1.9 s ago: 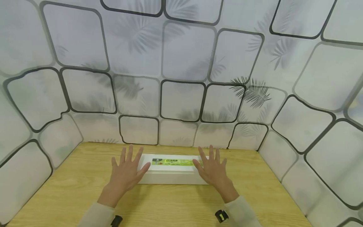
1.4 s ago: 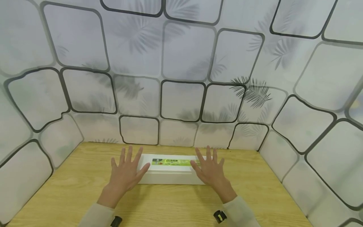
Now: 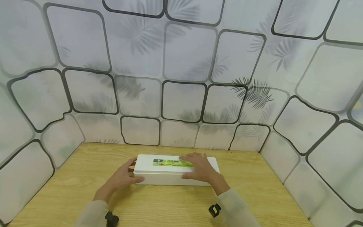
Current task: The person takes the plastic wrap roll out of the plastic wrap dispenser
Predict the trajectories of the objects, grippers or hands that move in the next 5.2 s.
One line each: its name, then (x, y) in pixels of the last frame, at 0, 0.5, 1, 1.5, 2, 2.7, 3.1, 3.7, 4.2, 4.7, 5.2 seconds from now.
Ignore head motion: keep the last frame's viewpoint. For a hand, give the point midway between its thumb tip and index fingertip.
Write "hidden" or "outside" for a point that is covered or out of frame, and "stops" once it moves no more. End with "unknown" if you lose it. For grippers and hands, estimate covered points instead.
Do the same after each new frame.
white dispenser lid with green label: (176, 163) (176, 163) (176, 163) (176, 163) (176, 163) (176, 163) (176, 163) (176, 164) (176, 161) (176, 158) (195, 156)
right hand: (179, 167) (179, 169) (179, 169) (178, 169) (178, 170) (177, 169) (172, 168) (164, 170) (166, 167) (164, 165) (182, 159)

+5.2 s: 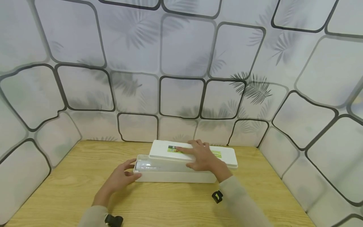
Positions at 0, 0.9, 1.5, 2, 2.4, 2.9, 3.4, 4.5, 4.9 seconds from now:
white dispenser lid with green label: (193, 153) (228, 153) (238, 158) (240, 161) stops
right hand: (181, 156) (213, 151) (225, 156) (227, 159) (228, 159) (228, 159) (222, 154) (190, 163) (187, 166)

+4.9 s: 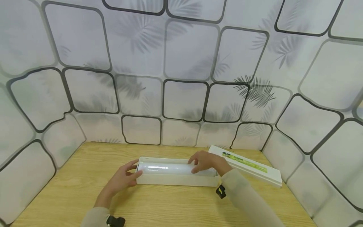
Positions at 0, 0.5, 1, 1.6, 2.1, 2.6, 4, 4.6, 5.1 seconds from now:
plastic wrap roll: (178, 169) (178, 169) (177, 169) (177, 169) (176, 168) (173, 168) (199, 161) (216, 164) (229, 166)
right hand: (190, 168) (188, 170) (183, 168) (182, 168) (180, 167) (177, 166) (207, 160) (223, 165) (235, 167)

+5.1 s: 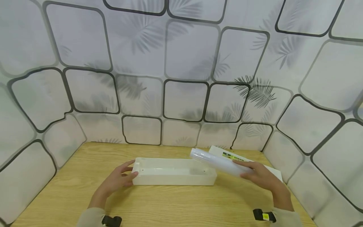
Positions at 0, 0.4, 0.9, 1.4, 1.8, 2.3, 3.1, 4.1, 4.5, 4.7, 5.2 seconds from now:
plastic wrap roll: (229, 166) (236, 168) (244, 170) (252, 173) (256, 176) (254, 181) stops
right hand: (235, 167) (243, 169) (250, 171) (259, 174) (261, 178) (258, 181) (256, 182) (257, 183) (257, 181) (257, 179) (249, 176)

